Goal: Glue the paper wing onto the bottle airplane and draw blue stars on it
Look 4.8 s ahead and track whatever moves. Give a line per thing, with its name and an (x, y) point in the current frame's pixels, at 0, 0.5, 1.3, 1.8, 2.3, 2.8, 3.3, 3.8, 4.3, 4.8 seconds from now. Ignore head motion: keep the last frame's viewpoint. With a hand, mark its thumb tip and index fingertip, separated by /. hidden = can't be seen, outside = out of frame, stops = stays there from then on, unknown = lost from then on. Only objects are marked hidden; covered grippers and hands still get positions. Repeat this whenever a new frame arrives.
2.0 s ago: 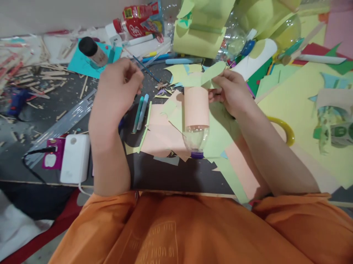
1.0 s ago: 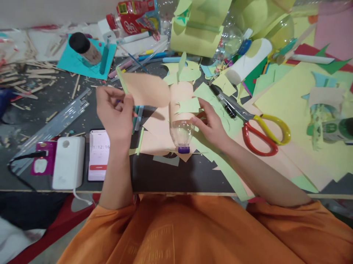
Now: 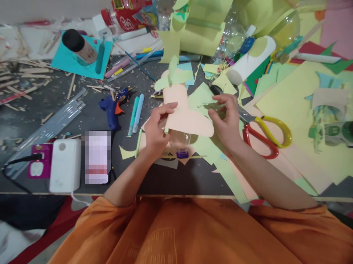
peach paper wing: (189, 122) (213, 120) (224, 108) (225, 104) (219, 103) stops
blue hot glue gun: (113, 105) (113, 105) (113, 105) (110, 95) (140, 96) (154, 115) (158, 116) stops
left hand: (174, 122)/(173, 113) (191, 137)/(199, 120) (129, 107)/(122, 93) (114, 102)/(102, 108) (152, 109)/(150, 115) (157, 121)/(158, 133) (160, 125)/(155, 136) stops
right hand: (209, 108)/(210, 106) (205, 140)/(184, 120) (208, 112)/(203, 124) (209, 107)/(198, 112) (208, 105)/(209, 122) (206, 109)/(200, 122) (204, 110)/(200, 124) stops

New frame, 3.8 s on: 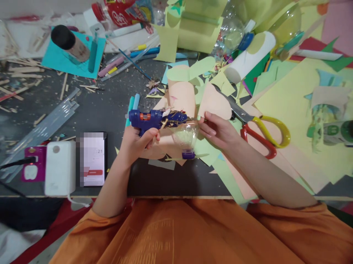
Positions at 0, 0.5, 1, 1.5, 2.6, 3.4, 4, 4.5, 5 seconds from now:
peach paper wing: (214, 103) (214, 103) (213, 103) (212, 105) (211, 108) (209, 111) (208, 111) stops
blue hot glue gun: (154, 119) (154, 119) (153, 118) (152, 117) (149, 116) (146, 115) (144, 114) (140, 112) (139, 110)
left hand: (154, 129)/(152, 139) (156, 129)/(150, 138) (154, 128)/(149, 138) (155, 127)/(148, 138) (153, 125)/(147, 136) (151, 123)/(144, 136) (152, 122)/(143, 137) (151, 117)/(142, 134) (151, 115)/(139, 135)
right hand: (202, 112)/(198, 125) (202, 113)/(197, 126) (202, 114)/(197, 127) (199, 115)/(197, 130) (196, 119)/(198, 134) (194, 125)/(196, 138) stops

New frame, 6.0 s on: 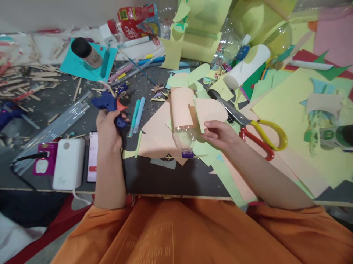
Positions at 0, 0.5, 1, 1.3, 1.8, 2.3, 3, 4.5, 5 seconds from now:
plastic bottle airplane wrapped in peach paper: (183, 111) (183, 111) (177, 121) stops
peach paper wing: (210, 112) (217, 109) (206, 114) (212, 112) (214, 114) stops
left hand: (125, 106)/(114, 109) (161, 119)/(153, 106) (174, 126)/(165, 104) (174, 126)/(171, 108) (180, 131)/(174, 111) stops
right hand: (199, 125)/(211, 133) (206, 119)/(212, 124) (197, 126)/(199, 130) (198, 120)/(201, 129) (196, 119)/(201, 130) (196, 123)/(204, 135) (195, 123)/(204, 136) (189, 122)/(200, 137) (190, 124)/(199, 131)

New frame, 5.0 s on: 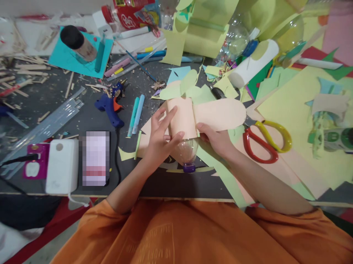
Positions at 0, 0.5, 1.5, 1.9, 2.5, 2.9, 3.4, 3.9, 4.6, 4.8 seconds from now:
plastic bottle airplane wrapped in peach paper: (183, 122) (183, 123) (182, 123) (182, 122) (182, 122) (183, 118) (185, 116) (189, 115) stops
peach paper wing: (220, 115) (219, 116) (219, 115) (218, 115) (218, 115) (221, 112) (223, 109) (218, 114) (210, 112) (210, 112)
peach paper wing: (142, 145) (142, 145) (142, 145) (142, 145) (142, 145) (142, 145) (158, 145) (146, 132) (205, 115) (213, 124)
left hand: (183, 134)/(177, 110) (183, 134)/(177, 109) (184, 134)/(177, 109) (184, 133)/(177, 109) (185, 133)/(176, 108) (179, 128)/(174, 105) (145, 136)/(142, 136) (127, 129)/(123, 129) (187, 128)/(194, 125) (183, 127)/(191, 124)
right hand: (193, 125)/(202, 132) (193, 123)/(205, 135) (192, 123)/(204, 138) (192, 122)/(205, 137) (190, 122)/(204, 137) (196, 118)/(201, 134) (234, 115)/(232, 112) (220, 130)/(214, 129) (220, 133)/(198, 130) (233, 128)/(208, 135)

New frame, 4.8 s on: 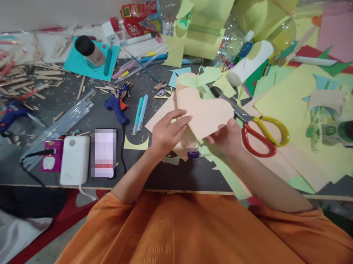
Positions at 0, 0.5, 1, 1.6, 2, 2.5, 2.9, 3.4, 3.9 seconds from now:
peach paper wing: (210, 117) (235, 109) (234, 110) (229, 107) stops
blue hot glue gun: (116, 102) (116, 102) (120, 98) (154, 95) (162, 111) (166, 114) stops
left hand: (184, 122)/(191, 119) (142, 108)/(139, 98) (121, 107)/(111, 110) (159, 119)/(152, 109) (168, 122)/(158, 125) (172, 123)/(164, 132) (169, 127)/(164, 132) (167, 128)/(165, 134) (166, 128)/(163, 133)
right hand: (228, 120)/(207, 129) (217, 109)/(218, 129) (217, 109)/(211, 127) (214, 112)/(209, 126) (214, 110)/(209, 125) (215, 110)/(208, 125) (214, 111)/(207, 125) (212, 111)/(207, 125) (212, 113)/(205, 127)

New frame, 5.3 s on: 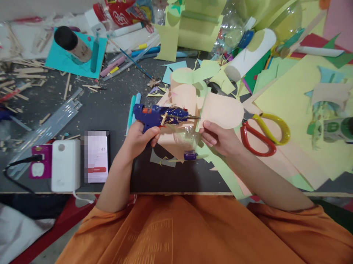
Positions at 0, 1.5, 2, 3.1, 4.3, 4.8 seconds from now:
peach paper wing: (222, 111) (218, 113) (217, 114) (215, 114) (210, 108) (168, 112)
blue hot glue gun: (158, 115) (153, 111) (151, 110) (146, 107) (104, 104) (104, 104)
left hand: (161, 128)/(153, 134) (157, 124)/(149, 128) (154, 123)/(148, 127) (154, 118)/(144, 125) (90, 100)/(101, 114) (168, 113)/(161, 114)
right hand: (200, 119)/(200, 134) (198, 124)/(199, 138) (196, 126)/(199, 139) (196, 128)/(200, 141) (197, 129)/(216, 138) (187, 137)/(199, 144)

